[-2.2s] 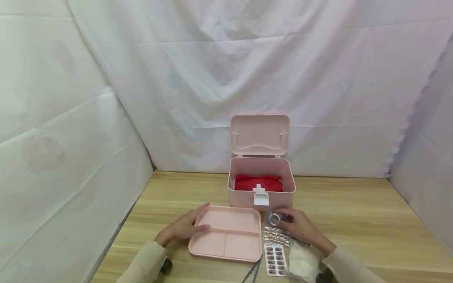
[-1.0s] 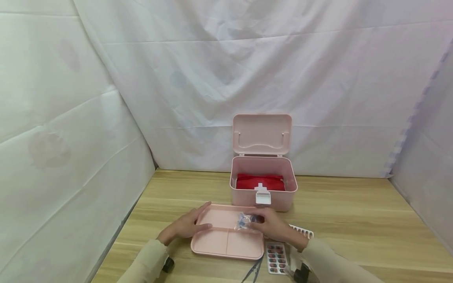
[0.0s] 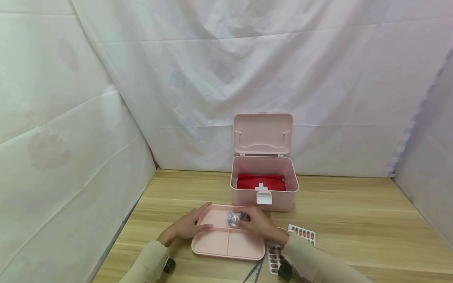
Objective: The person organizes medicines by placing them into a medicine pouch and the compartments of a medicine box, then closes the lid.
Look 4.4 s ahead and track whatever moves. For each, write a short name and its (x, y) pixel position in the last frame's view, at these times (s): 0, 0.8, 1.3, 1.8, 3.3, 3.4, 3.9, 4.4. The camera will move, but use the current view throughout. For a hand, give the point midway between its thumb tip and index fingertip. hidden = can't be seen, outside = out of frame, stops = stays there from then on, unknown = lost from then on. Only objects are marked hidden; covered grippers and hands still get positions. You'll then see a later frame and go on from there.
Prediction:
right hand: (235, 219) (235, 221) (235, 221) (244, 218) (292, 226) (288, 228) (282, 232) (282, 230)

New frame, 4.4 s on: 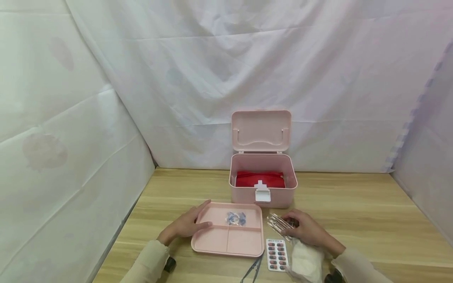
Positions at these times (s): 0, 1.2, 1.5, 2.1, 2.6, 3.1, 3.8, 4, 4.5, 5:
packet of cotton swabs: (280, 226) (278, 213) (274, 215) (253, 221) (238, 221) (230, 216) stops
right hand: (280, 227) (280, 213) (275, 214) (255, 221) (236, 221) (227, 215) (230, 218) (229, 219) (233, 218) (244, 221)

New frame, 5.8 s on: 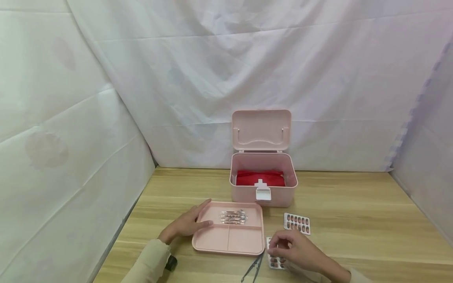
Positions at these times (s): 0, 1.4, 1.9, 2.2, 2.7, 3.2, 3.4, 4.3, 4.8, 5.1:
blue plastic tweezers: (256, 266) (263, 267) (263, 266) (261, 265) (259, 266) (257, 265) (257, 263) (244, 220) (236, 213) (230, 210)
blister pack of red capsules: (277, 254) (274, 232) (277, 236) stops
right hand: (270, 255) (263, 263) (265, 259) (264, 260) (266, 266) (267, 268) (268, 267) (255, 227) (243, 219) (237, 217)

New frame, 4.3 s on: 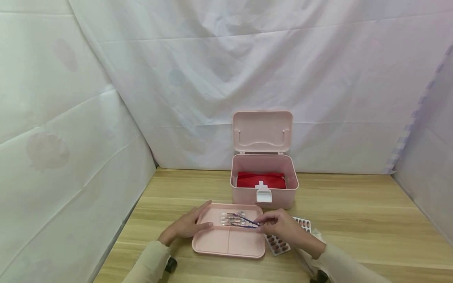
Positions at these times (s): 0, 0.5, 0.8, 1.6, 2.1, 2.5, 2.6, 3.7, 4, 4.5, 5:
blue plastic tweezers: (244, 222) (237, 215) (231, 212) (230, 213) stops
right hand: (256, 229) (244, 222) (237, 219) (235, 219) (234, 222) (233, 222) (233, 222) (240, 225) (246, 228) (268, 231) (296, 228)

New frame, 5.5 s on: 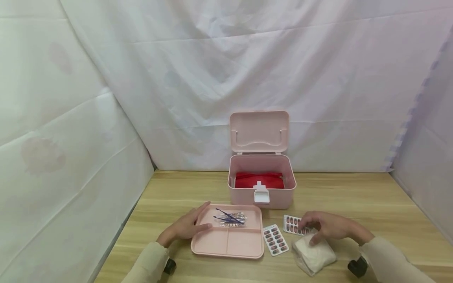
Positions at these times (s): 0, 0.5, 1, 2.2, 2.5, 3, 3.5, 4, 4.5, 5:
white gauze packet: (314, 252) (313, 251) (311, 248) (282, 234) (267, 234) (245, 220) (239, 227) (242, 237) (245, 238) (246, 238)
right hand: (306, 239) (306, 242) (307, 239) (283, 227) (268, 227) (246, 217) (238, 229) (238, 248) (242, 250) (263, 230)

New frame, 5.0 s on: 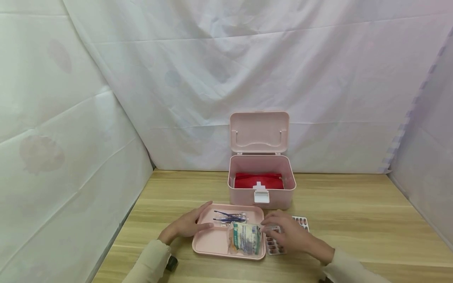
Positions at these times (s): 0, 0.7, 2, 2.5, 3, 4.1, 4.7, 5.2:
blister pack of red capsules: (299, 223) (299, 223) (299, 223) (297, 225) (300, 225) (289, 230) (263, 233) (236, 228)
right hand: (263, 230) (295, 219) (298, 220) (298, 223) (301, 224) (287, 227) (260, 230) (232, 228)

